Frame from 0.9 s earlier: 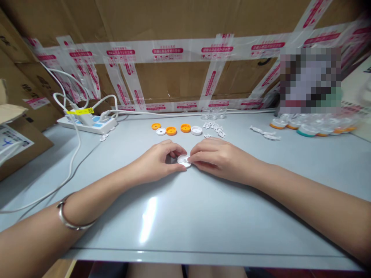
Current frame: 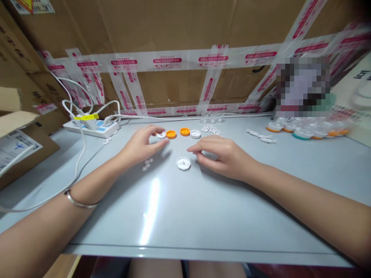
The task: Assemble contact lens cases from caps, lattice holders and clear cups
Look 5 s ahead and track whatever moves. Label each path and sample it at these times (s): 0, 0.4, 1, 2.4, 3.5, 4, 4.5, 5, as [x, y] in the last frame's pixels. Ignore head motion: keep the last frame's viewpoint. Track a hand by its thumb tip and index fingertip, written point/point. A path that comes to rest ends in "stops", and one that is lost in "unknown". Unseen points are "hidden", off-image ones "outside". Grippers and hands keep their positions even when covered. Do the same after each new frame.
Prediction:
orange round cap: [171, 134] [171, 137] [175, 143] [179, 156] [183, 158] [184, 161] stops
left hand: [170, 141]/[167, 133] [172, 143]/[171, 140] [172, 145]/[181, 133] [178, 161]/[185, 150] [181, 166]/[187, 153] [184, 168]/[191, 157] [184, 170]/[191, 159] [185, 170]/[189, 162]
right hand: [199, 155]/[188, 156] [205, 143]/[194, 143] [202, 147]/[192, 147] [186, 171]/[183, 161] stops

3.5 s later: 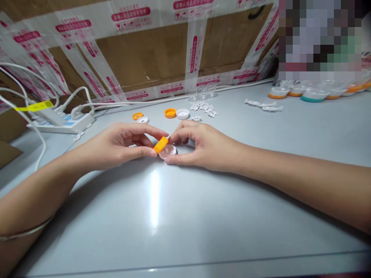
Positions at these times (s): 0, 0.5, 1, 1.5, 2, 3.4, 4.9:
white round cap: [168, 152] [171, 153] [170, 154] [169, 155] [168, 156] [167, 116] [166, 126]
orange round cap: [161, 144] [163, 149] [163, 151] [164, 151] [165, 150] [158, 121] [159, 130]
left hand: [158, 155]/[167, 138] [161, 158]/[172, 142] [163, 159]/[172, 145] [164, 160]/[170, 149] [166, 160]/[168, 151] [163, 144]/[159, 107] [160, 145]/[165, 122]
right hand: [166, 162]/[165, 150] [166, 162]/[168, 152] [167, 162]/[168, 150] [169, 163]/[165, 152] [170, 162]/[166, 151] [171, 110]/[158, 112] [168, 119]/[160, 124]

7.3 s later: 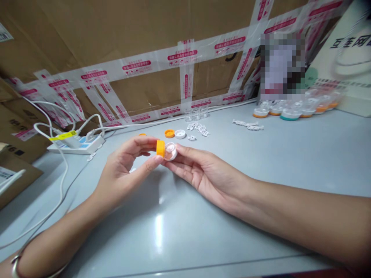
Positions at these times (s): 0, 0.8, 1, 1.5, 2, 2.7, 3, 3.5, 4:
orange round cap: [161, 148] [154, 160] [146, 150] [155, 149] [159, 151] [161, 152] stops
left hand: [164, 157]/[159, 143] [152, 171]/[155, 150] [146, 160]/[147, 139] [154, 158]/[154, 138] [157, 160]/[156, 143] [159, 161]/[159, 144] stops
right hand: [174, 144]/[167, 146] [169, 149]/[161, 147] [171, 143]/[159, 142] [171, 146]/[165, 145] [171, 149]/[168, 149] [171, 149]/[175, 151] [171, 149]/[173, 149] [172, 149]/[168, 148] [173, 147]/[172, 148]

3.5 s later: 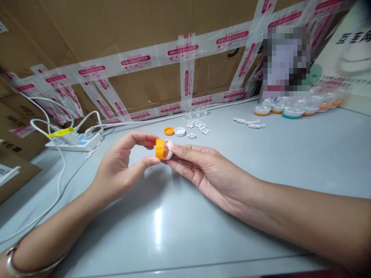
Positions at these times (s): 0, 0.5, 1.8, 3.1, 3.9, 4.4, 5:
white round cap: [168, 150] [169, 150] [169, 150] [170, 153] [158, 157] stops
orange round cap: [160, 148] [161, 148] [162, 150] [164, 157] [162, 161] [159, 162] [163, 165]
left hand: [158, 158]/[157, 141] [158, 158]/[155, 142] [163, 159]/[157, 143] [170, 165]/[170, 149] [162, 169]/[160, 159] [161, 172]/[156, 170] [164, 160]/[165, 160]
right hand: [170, 145]/[166, 144] [172, 144]/[170, 145] [170, 147]/[170, 148] [165, 152]/[164, 155] [157, 161]/[159, 161] [153, 167]/[158, 160] [156, 165]/[154, 163]

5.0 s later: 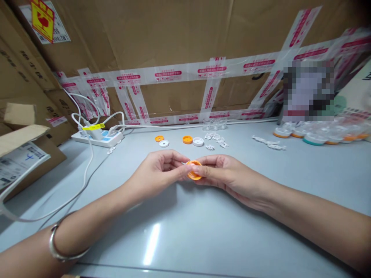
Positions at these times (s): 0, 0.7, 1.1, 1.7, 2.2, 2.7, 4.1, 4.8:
white round cap: [190, 164] hidden hidden [193, 162] [195, 162] [193, 169] [194, 179] [197, 178]
orange round cap: [195, 171] [191, 165] [190, 159] [186, 153] [171, 175] [174, 174] stops
left hand: [195, 166]/[193, 166] [194, 173]/[196, 158] [190, 169]/[193, 154] [188, 158]/[187, 150] [169, 180]/[173, 175] [192, 176]/[194, 164] [191, 176]/[192, 179] [191, 173]/[194, 180]
right hand: [190, 169]/[183, 167] [194, 159]/[188, 164] [196, 159]/[190, 156] [196, 160]/[189, 156] [198, 159]/[193, 159] [194, 163]/[191, 167] [197, 186]/[188, 185] [198, 184]/[197, 187]

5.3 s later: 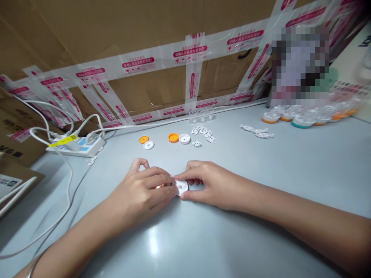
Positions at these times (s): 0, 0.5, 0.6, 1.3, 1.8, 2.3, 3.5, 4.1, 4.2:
orange round cap: [157, 187] [157, 187] [157, 187] [157, 187] [157, 187] [157, 187] [170, 184] [172, 187] [172, 187]
left hand: [172, 191]/[179, 192] [166, 195]/[165, 183] [163, 193]/[162, 179] [173, 190]/[177, 192] [171, 189]/[171, 195] [170, 193]/[175, 195] [172, 192]/[176, 176] [167, 192]/[182, 182] [167, 192]/[182, 182]
right hand: [184, 194]/[181, 197] [185, 197]/[174, 189] [185, 197]/[172, 184] [178, 201]/[181, 190] [179, 198]/[184, 191] [179, 199]/[182, 190] [179, 199]/[181, 193] stops

